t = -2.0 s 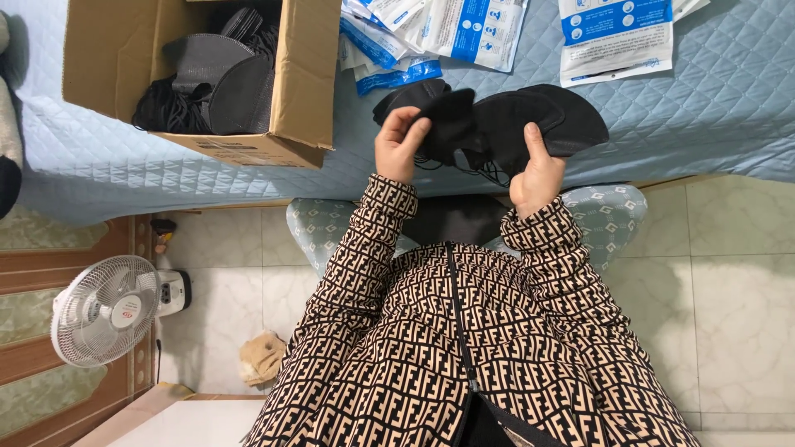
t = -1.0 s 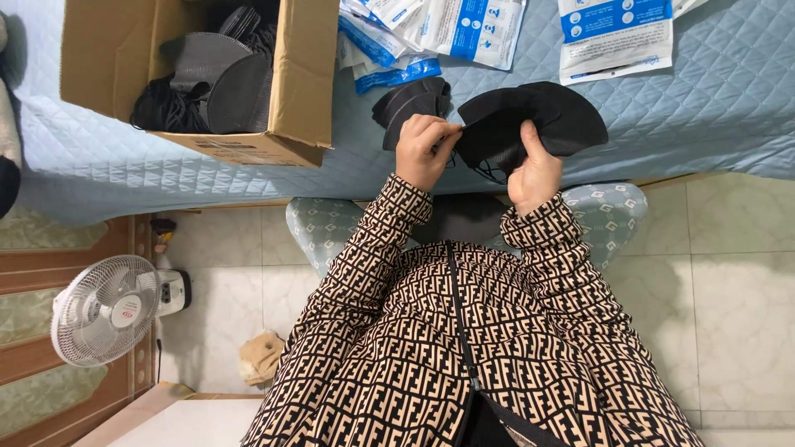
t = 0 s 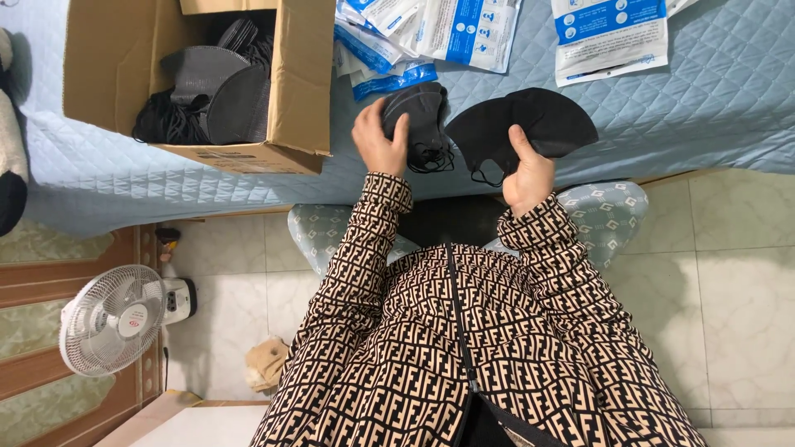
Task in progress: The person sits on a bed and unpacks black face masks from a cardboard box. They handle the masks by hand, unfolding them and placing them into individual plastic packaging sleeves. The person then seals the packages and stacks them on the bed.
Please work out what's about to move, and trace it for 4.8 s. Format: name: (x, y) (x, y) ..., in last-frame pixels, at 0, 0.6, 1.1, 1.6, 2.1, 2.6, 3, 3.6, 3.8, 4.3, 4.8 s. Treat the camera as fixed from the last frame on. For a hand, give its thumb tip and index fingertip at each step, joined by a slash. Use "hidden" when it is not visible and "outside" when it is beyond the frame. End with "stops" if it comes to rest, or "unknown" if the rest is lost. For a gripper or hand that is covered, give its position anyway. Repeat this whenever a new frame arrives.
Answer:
stack of black face masks: (419, 122) (405, 117) (405, 117) (405, 117) (417, 122) (421, 122) (427, 116) (449, 89) (418, 94) (413, 166) (446, 246)
single black face mask: (551, 122) (538, 124) (479, 136) (355, 75) stops
left hand: (406, 114)/(381, 96) (407, 117)/(405, 113) (453, 138)/(447, 128) (369, 106)/(344, 107) (419, 136)/(379, 110) (420, 133)/(394, 113) (431, 128)/(420, 88) (434, 117)/(376, 60) (455, 126)/(396, 54) (467, 159)/(443, 98) (465, 173)/(462, 120)
right hand: (517, 130)/(531, 122) (509, 127)/(504, 127) (457, 152)/(457, 152) (474, 142)/(472, 131) (442, 138)/(468, 100) (441, 133)/(461, 106) (439, 127)/(451, 104) (460, 98)/(467, 71) (440, 107)/(438, 100) (433, 210)/(474, 91) (528, 172)/(442, 171)

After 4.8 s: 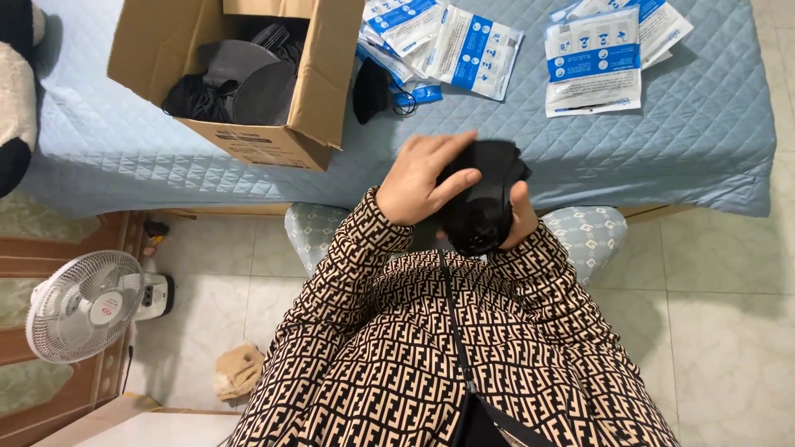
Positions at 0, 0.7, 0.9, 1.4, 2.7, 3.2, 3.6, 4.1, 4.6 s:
stack of black face masks: (481, 192) (463, 187) (438, 153) (445, 173) (438, 162) (360, 126) (362, 114) (392, 127) (397, 130)
blue and white plastic sleeve: (473, 52) (473, 52) (473, 52) (473, 52) (473, 52) (473, 52) (470, 49) (483, 102) (488, 101)
left hand: (477, 175)/(477, 130) (457, 178)/(454, 150) (429, 140)/(418, 122) (453, 172)/(446, 139) (437, 171)/(440, 159) (373, 127)/(377, 116) (376, 135)/(384, 134) (403, 142)/(400, 139) (403, 143)/(399, 144)
right hand: (530, 182)/(455, 174) (453, 219)/(430, 199) (468, 192)/(454, 184) (453, 187)/(455, 157) (457, 160)/(461, 140) (420, 176)/(418, 166) (464, 101)/(469, 59) (499, 141)/(491, 115) (449, 133)/(467, 125)

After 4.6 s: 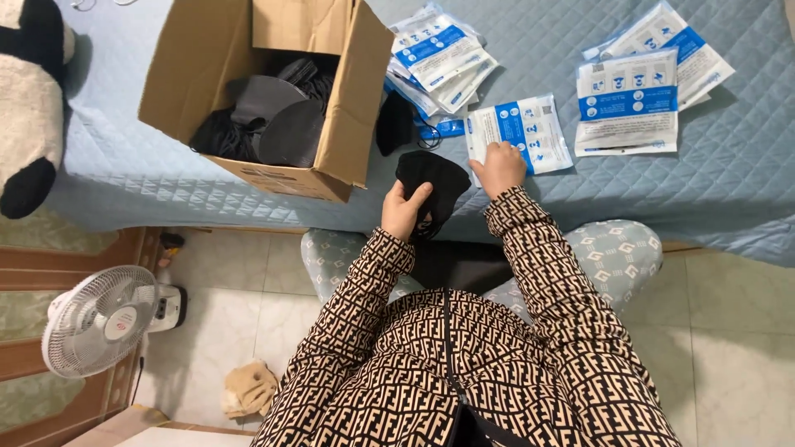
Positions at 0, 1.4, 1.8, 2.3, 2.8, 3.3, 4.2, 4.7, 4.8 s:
stack of black face masks: (434, 186) (439, 168) (444, 186) (442, 214) hidden hidden hidden hidden hidden
blue and white plastic sleeve: (517, 137) (496, 151) (473, 147) (462, 145) (442, 176) (456, 186) (453, 179) (510, 162) (505, 161)
left hand: (430, 181)/(425, 180) (431, 174)/(423, 161) (455, 186)/(442, 184) (436, 182)/(441, 181) (438, 178)/(442, 162) (395, 192)/(399, 175) (424, 192)/(431, 168) (428, 188)/(430, 169) (438, 185)/(403, 150)
right hand: (473, 163)/(492, 156) (477, 177)/(483, 182) (460, 187)/(465, 190) (452, 198)/(453, 194) (423, 226)/(428, 222) (479, 193)/(480, 170) (448, 205)/(449, 194) (503, 181)/(503, 173) (497, 186)/(500, 174)

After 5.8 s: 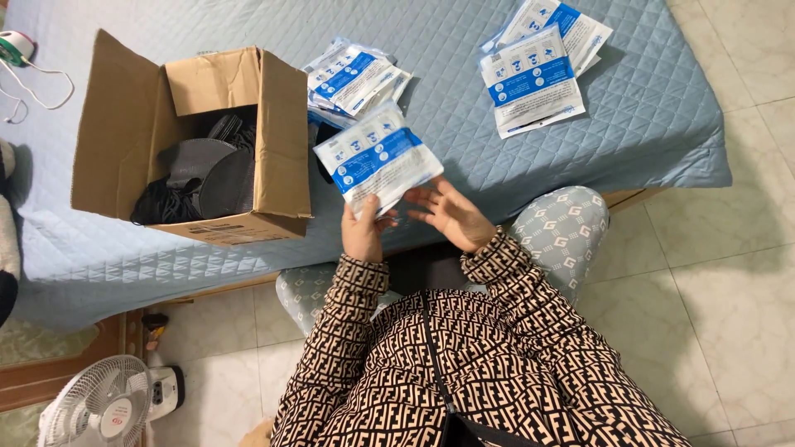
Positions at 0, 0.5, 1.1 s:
blue and white plastic sleeve: (378, 159) (513, 98) (559, 71)
left hand: (373, 194)/(370, 189) (413, 206)/(403, 190) (400, 212)/(405, 201)
right hand: (445, 198)/(419, 171) (508, 107)/(520, 103) (504, 121)/(508, 101)

